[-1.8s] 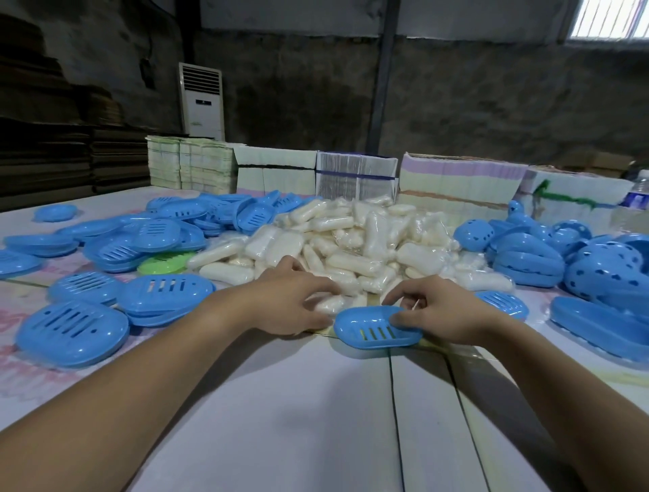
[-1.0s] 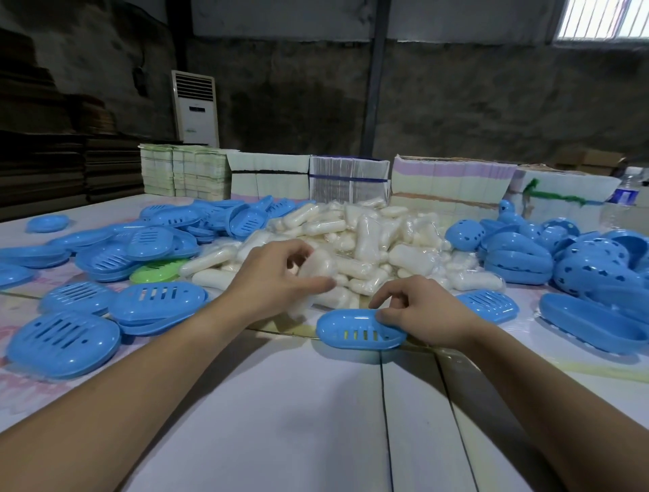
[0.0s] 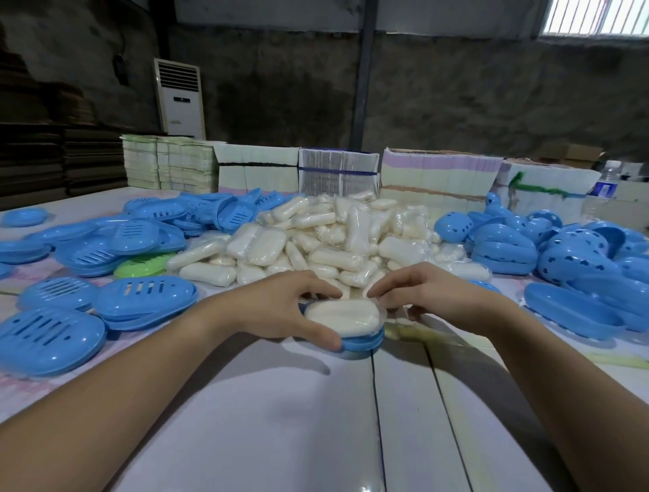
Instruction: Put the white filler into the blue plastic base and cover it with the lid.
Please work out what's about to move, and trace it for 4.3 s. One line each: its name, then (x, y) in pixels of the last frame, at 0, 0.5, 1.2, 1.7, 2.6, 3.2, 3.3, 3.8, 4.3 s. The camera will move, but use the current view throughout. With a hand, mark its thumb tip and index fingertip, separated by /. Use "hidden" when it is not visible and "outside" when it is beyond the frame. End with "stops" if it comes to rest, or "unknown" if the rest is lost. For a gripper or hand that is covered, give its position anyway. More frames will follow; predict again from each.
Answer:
blue slotted plastic base: (353, 340) (353, 326) (370, 329) (373, 329) (348, 325) hidden hidden hidden hidden
white wrapped soap bar: (345, 317) (343, 312) (371, 318) (372, 318) hidden hidden hidden hidden hidden
blue lid with heart holes: (573, 310) (573, 310) (535, 303) (512, 298) (377, 304) (371, 299) (372, 294) (365, 281) (398, 264)
left hand: (344, 343)/(345, 298) (353, 337)/(341, 296) (365, 341)/(368, 298) (363, 342)/(368, 298) (364, 334)/(361, 284) (353, 331)/(352, 272) (356, 321)/(351, 263) (354, 290)/(361, 268) (363, 289)/(358, 255)
right hand: (379, 304)/(368, 301) (373, 303)/(369, 299) (524, 299)/(528, 282) (495, 276)/(500, 245) (372, 323)/(365, 277) (371, 320)/(362, 273) (369, 312)/(363, 266) (361, 295)/(360, 257) (385, 288)/(391, 237)

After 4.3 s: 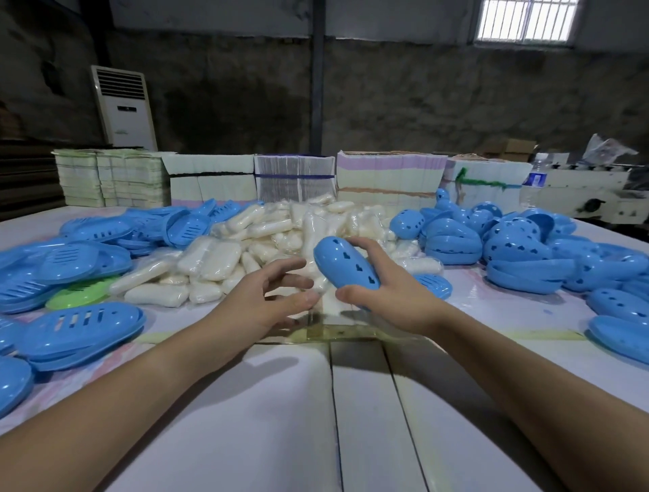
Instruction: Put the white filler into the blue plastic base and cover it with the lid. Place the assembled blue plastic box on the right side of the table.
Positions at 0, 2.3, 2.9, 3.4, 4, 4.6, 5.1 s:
blue lid with heart holes: (346, 267) outside hidden hidden hidden hidden hidden
blue slotted plastic base: (80, 329) (80, 329) (80, 329) (80, 329) (93, 310) (290, 292) (304, 325)

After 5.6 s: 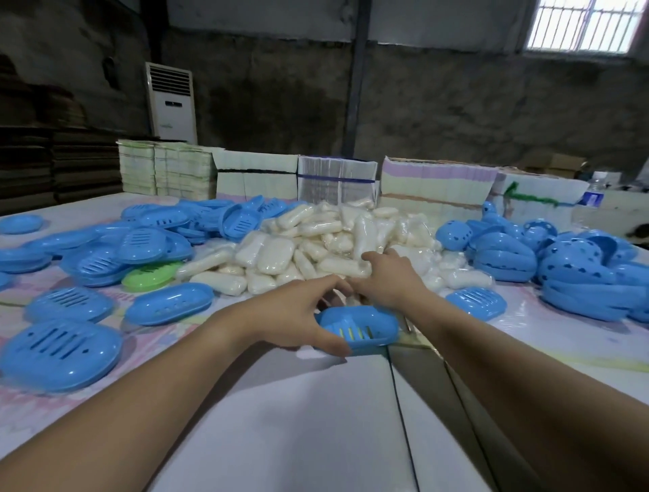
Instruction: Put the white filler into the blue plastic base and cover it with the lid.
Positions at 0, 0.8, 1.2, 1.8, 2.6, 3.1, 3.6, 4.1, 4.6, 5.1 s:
blue slotted plastic base: (358, 327) (359, 325) (364, 325) (377, 336) (425, 332) (469, 333) (444, 334) (398, 326) (396, 332) hidden
white wrapped soap bar: (344, 267) (348, 269) (383, 279) (358, 320) (365, 322) (368, 322) (369, 322) (344, 324) hidden hidden
blue lid with heart holes: (594, 293) (594, 293) (594, 293) (594, 293) (622, 303) (590, 288) (425, 270) (384, 317) stops
left hand: (350, 348)/(357, 293) (346, 350)/(355, 287) (344, 346)/(348, 287) (347, 349)/(352, 292) (350, 354)/(359, 303) (355, 360)/(363, 296) (359, 357)/(363, 294) (365, 352)/(367, 289) (369, 353)/(369, 290) (371, 342)/(371, 295)
right hand: (345, 277)/(364, 254) (360, 279)/(370, 265) (406, 300)/(408, 278) (385, 322)/(382, 307) (562, 298)/(563, 279) (545, 283)/(535, 258) (424, 263)/(424, 230) (392, 297)/(383, 279) (382, 340)/(368, 287) (378, 342)/(365, 290)

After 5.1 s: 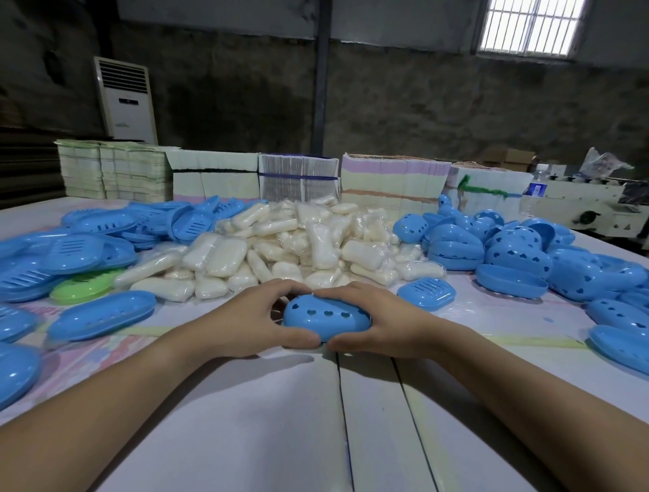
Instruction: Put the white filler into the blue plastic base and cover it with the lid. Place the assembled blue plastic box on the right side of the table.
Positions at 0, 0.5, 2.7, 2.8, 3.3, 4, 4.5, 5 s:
blue lid with heart holes: (326, 318) (331, 311) outside outside hidden hidden hidden hidden
blue slotted plastic base: (102, 315) (102, 315) (102, 315) (102, 315) (102, 315) (119, 307) (304, 327) (304, 334)
white wrapped soap bar: hidden hidden hidden hidden hidden (266, 294) (274, 295) (280, 295)

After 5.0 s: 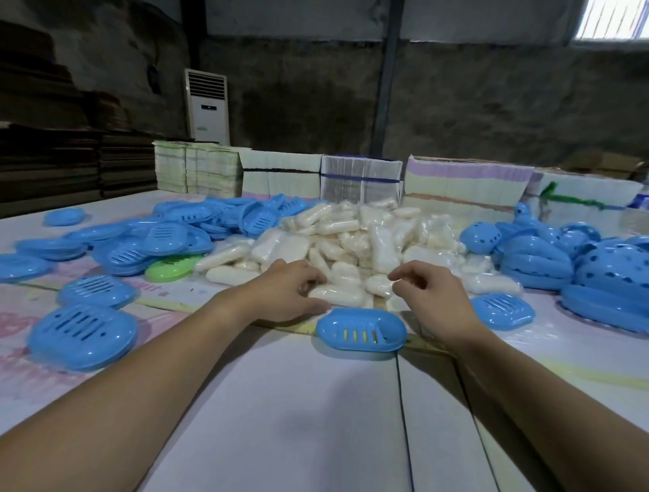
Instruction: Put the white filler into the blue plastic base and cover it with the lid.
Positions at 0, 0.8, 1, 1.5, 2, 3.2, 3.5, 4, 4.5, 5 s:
blue slotted plastic base: (361, 330) (361, 330) (370, 341) (377, 342) (387, 333) (404, 335) (395, 336) (382, 335) (371, 334) (378, 279)
white wrapped soap bar: (339, 295) (369, 329) (370, 327) (372, 327) (378, 323) (381, 323) (377, 323) (361, 323) (360, 319) hidden
blue lid with heart holes: (606, 308) (606, 308) (606, 308) (606, 308) (606, 308) (413, 290) (409, 300) (394, 312) (389, 313) (399, 277)
left hand: (329, 303)/(326, 281) (366, 337)/(361, 318) (364, 324)/(361, 300) (373, 338)/(363, 317) (375, 352)/(376, 311) (383, 352)/(381, 285) (379, 347)/(380, 284) (376, 350)/(380, 290) (372, 340)/(376, 281) (383, 285)/(374, 260)
right hand: (397, 283)/(388, 279) (400, 281)/(393, 278) (385, 298)/(377, 297) (384, 302)/(377, 311) (499, 273)/(501, 257) (424, 279)/(418, 260) (407, 309)/(415, 272) (392, 327)/(387, 289) (381, 330)/(374, 287) (390, 289)/(389, 256)

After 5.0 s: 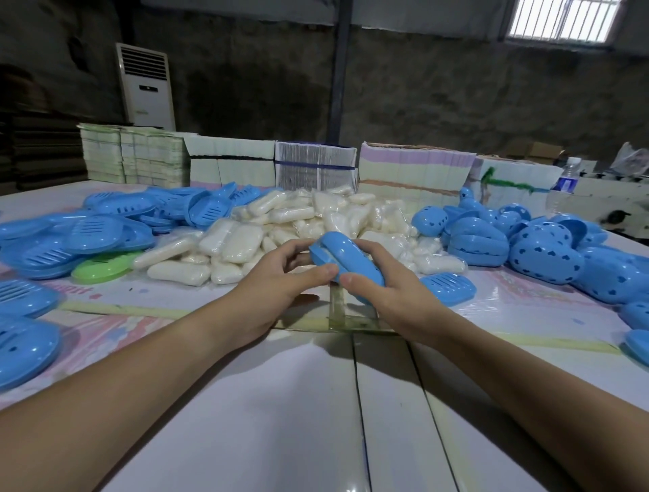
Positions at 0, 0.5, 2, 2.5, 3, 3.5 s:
blue slotted plastic base: (327, 263) (330, 270) (328, 275) (327, 278) hidden hidden
blue lid with heart holes: (351, 261) (347, 267) (343, 272) (344, 274) (338, 269) (344, 259)
left hand: (336, 270)/(328, 246) (331, 258)/(332, 244) (332, 264)/(327, 238) (336, 262)/(328, 234) (326, 253)/(328, 251) (322, 245)/(332, 251)
right hand: (343, 273)/(341, 240) (342, 265)/(344, 230) (336, 271)/(339, 237) (337, 277)/(335, 234) (345, 267)/(358, 226) (361, 261)/(364, 238)

